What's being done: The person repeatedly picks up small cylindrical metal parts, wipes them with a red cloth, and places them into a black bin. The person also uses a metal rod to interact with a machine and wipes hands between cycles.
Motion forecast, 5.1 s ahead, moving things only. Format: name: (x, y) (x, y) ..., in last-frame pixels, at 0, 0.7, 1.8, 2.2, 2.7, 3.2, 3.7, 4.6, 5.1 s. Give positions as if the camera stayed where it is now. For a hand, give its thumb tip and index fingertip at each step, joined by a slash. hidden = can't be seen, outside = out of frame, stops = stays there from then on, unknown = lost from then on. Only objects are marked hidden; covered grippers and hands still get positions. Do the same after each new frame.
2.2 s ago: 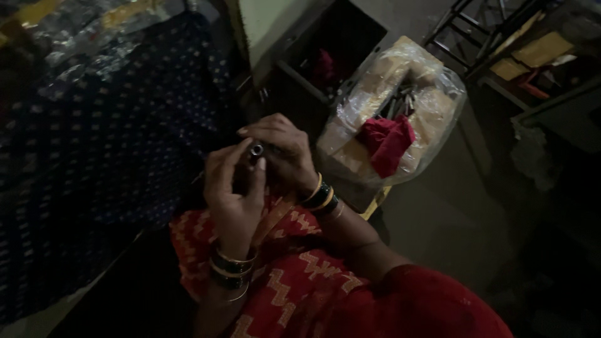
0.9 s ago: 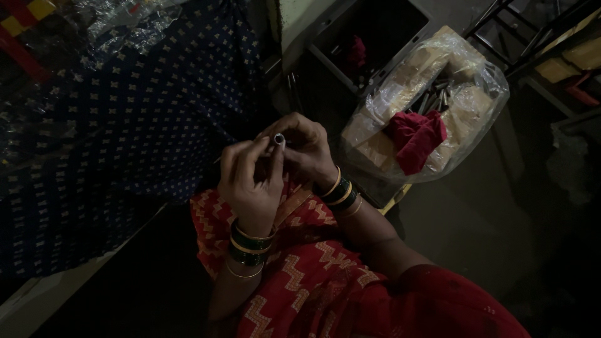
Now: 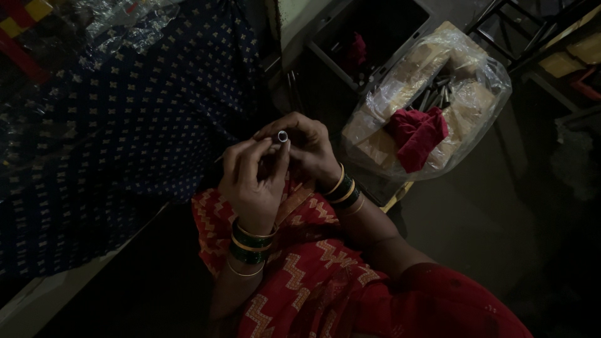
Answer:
small cylindrical metal sleeve: (282, 138) (283, 137) (449, 104) (467, 114) hidden hidden hidden hidden hidden
small cylindrical metal sleeve: hidden hidden hidden hidden hidden hidden hidden (324, 102) (324, 119)
left hand: (285, 142)/(269, 140) (283, 143)/(270, 139) (357, 191)/(360, 170) (356, 192)/(359, 175) (352, 186)/(354, 170) (328, 167)/(330, 151) (324, 166)/(325, 150) (314, 153)/(314, 137) (318, 155)/(315, 131)
right hand: (274, 145)/(271, 133) (281, 142)/(274, 130) (445, 100)/(452, 92) (462, 103)/(469, 97) (368, 108)/(370, 96) (344, 126)/(339, 119) (331, 142)/(335, 141) (319, 113)/(325, 101) (315, 126)/(321, 110)

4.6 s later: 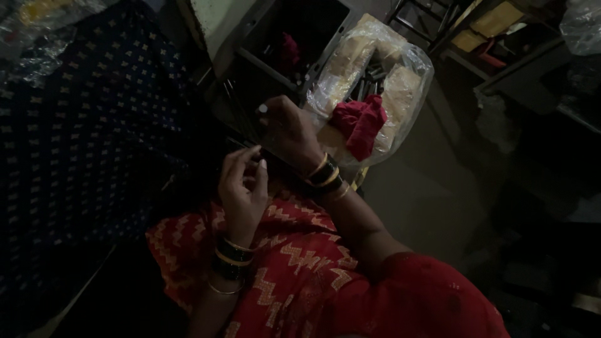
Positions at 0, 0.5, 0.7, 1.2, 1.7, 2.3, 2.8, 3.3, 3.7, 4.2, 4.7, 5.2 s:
small cylindrical metal sleeve: (264, 111) (264, 130) (272, 128) (246, 149) (240, 160) (240, 161) (271, 106) (270, 106) (270, 105) (230, 156) (232, 157) (256, 136)
left hand: (264, 163)/(261, 148) (268, 164)/(260, 142) (266, 165)/(255, 141) (237, 160)/(230, 145) (247, 165)/(236, 149) (246, 165)/(236, 154) (242, 162)/(236, 147) (249, 163)/(247, 147) (248, 162)/(245, 147) (240, 158)/(228, 142) (241, 158)/(229, 142) (212, 128)/(191, 102)
right hand: (261, 122)/(264, 110) (259, 138)/(261, 121) (268, 136)/(269, 122) (260, 155)/(258, 141) (252, 163)/(241, 146) (244, 168)/(229, 154) (265, 122)/(259, 112) (281, 110)/(278, 99) (265, 120)/(260, 105) (241, 162)/(228, 144) (241, 161)/(229, 144) (253, 145)/(243, 127)

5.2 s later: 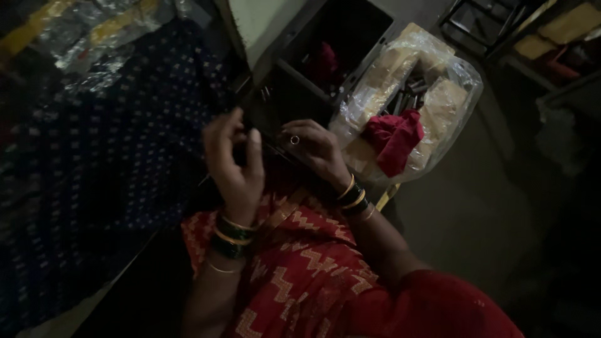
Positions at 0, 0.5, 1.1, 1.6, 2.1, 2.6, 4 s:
small cylindrical metal sleeve: (294, 141) (311, 133) (355, 115) (361, 95) (381, 73) (403, 48) (403, 48)
sliding machine door with metal handle and blue cloth cover: (85, 75) (85, 75) (75, 58) (53, 95) (20, 121) outside (43, 101)
left hand: (255, 131)/(239, 106) outside outside outside outside (91, 26)/(71, 20) outside
right hand: (290, 148)/(282, 131) (307, 138)/(299, 126) (363, 112)/(363, 108) (358, 101)/(362, 91) (353, 60)/(351, 49) (282, 66)/(271, 58) outside

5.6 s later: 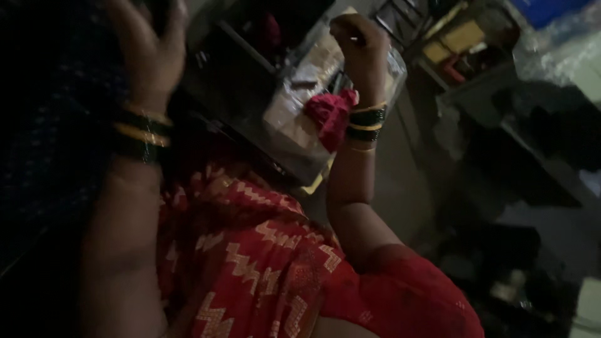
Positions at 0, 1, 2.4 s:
small cylindrical metal sleeve: (302, 85) (294, 90) (248, 137)
right hand: (334, 28)/(334, 19) (285, 97)/(284, 83) (259, 147)/(245, 133)

